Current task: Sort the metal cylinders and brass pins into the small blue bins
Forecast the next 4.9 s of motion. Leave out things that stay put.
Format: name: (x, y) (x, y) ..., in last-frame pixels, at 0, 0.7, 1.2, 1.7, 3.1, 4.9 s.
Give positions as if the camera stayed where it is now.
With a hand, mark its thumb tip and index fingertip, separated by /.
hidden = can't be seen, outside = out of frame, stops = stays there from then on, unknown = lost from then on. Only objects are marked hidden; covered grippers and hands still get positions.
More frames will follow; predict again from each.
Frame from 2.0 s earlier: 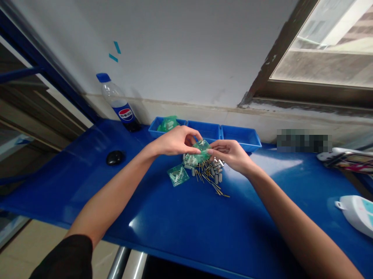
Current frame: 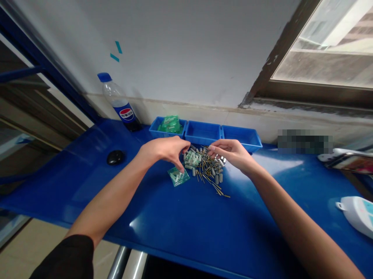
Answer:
small green plastic bag of parts: (179, 176) (198, 152) (180, 123) (166, 120) (166, 120) hidden
small green plastic bag of parts: (192, 159) (192, 159) (192, 159) (192, 159) (192, 159) (170, 126)
left hand: (182, 170)/(184, 157) (199, 154)/(196, 147) (182, 120)/(182, 118) (174, 131)/(178, 132) (186, 166)/(192, 156) (167, 127)/(173, 122)
right hand: (209, 147)/(209, 152) (204, 158)/(204, 156) (206, 153)/(206, 154) (206, 151)/(206, 154) (203, 148)/(202, 150) (177, 125)/(176, 124)

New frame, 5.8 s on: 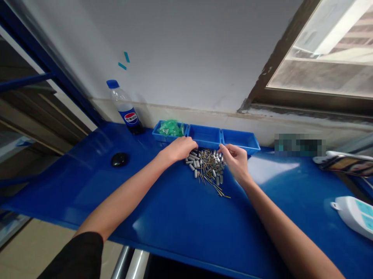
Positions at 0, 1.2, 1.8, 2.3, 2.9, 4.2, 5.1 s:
small metal cylinder: hidden (209, 150) (208, 135) stops
small metal cylinder: hidden hidden hidden hidden hidden (199, 151) (202, 140)
left hand: (190, 149)/(196, 152) (209, 149)/(209, 148) (192, 154)/(198, 155) (189, 152)/(198, 150) (187, 152)/(192, 151) (185, 156)/(191, 156) (199, 141)/(202, 140)

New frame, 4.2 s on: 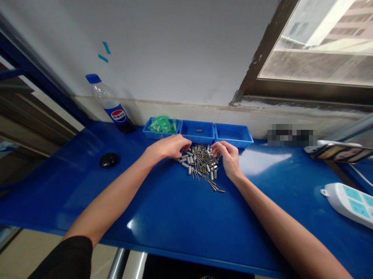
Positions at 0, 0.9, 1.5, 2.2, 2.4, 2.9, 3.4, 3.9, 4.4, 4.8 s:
small metal cylinder: (189, 147) (191, 135) (200, 134) stops
small metal cylinder: hidden (187, 148) (188, 146) (186, 134) (186, 131) stops
small metal cylinder: (176, 159) (176, 159) (176, 159) (176, 159) (176, 159) (179, 156) (195, 149) (195, 139) (195, 130) (195, 130)
left hand: (177, 153)/(184, 153) (190, 137)/(194, 136) (186, 148)/(190, 148) (193, 135)/(197, 128) (186, 155)/(188, 150) (175, 157)/(182, 157) (196, 151)/(198, 150) (193, 138)/(198, 132) (186, 155)/(191, 155) (184, 153)/(192, 151)

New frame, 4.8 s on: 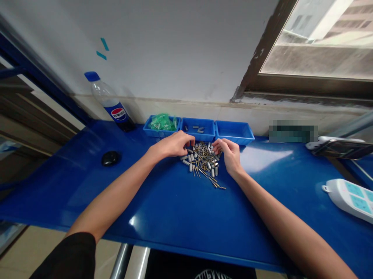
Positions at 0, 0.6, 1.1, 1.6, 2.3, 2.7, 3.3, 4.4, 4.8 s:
small metal cylinder: (189, 151) (200, 143) (195, 125) hidden hidden hidden hidden hidden hidden
small metal cylinder: (184, 158) (184, 158) (184, 158) (185, 157) (192, 140) hidden hidden hidden hidden
small metal cylinder: hidden hidden hidden hidden (190, 150) (190, 150) (190, 150) (190, 149) (190, 122)
left hand: (184, 151)/(193, 149) (199, 144)/(201, 142) (194, 145)/(197, 143) (181, 158)/(186, 158) (194, 137)/(196, 137) (185, 148)/(191, 145) (184, 149)/(188, 146) (186, 148)/(189, 150) (190, 127)/(192, 121)

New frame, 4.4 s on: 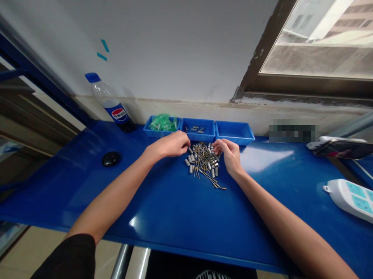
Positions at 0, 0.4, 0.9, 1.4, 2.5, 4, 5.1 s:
small metal cylinder: (189, 149) (189, 123) hidden hidden hidden hidden hidden
small metal cylinder: (190, 158) (190, 158) (190, 158) (191, 156) (195, 148) hidden hidden
small metal cylinder: hidden hidden hidden hidden hidden (192, 147) (195, 129)
left hand: (186, 148)/(189, 150) (190, 127)/(191, 121) (186, 156)/(191, 154) (190, 158)/(190, 157) (196, 151)/(198, 148) (187, 152)/(191, 151) (196, 135)/(196, 130)
right hand: (217, 140)/(213, 147) (217, 140)/(213, 148) (217, 140)/(213, 148) (217, 140)/(213, 148) (217, 140)/(213, 147) (219, 140)/(217, 140) (219, 140)/(215, 145)

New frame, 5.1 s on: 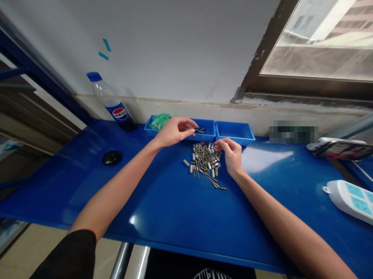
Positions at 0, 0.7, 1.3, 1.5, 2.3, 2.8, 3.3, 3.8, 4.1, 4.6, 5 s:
small metal cylinder: (186, 163) (187, 160) (199, 137) (196, 127) hidden hidden hidden hidden hidden hidden hidden
small metal cylinder: (191, 168) (191, 168) (191, 168) (191, 168) (189, 165) (189, 163) (190, 154) (196, 138) hidden hidden hidden
left hand: (196, 135)/(197, 130) (185, 159)/(191, 159) (199, 138)/(201, 137) (197, 132)/(199, 125) (190, 161)/(193, 159) (188, 162)/(192, 157) (185, 158)/(192, 154) (197, 141)/(199, 138) (196, 138)/(197, 136) (196, 157)/(196, 153) (190, 155)/(195, 150)

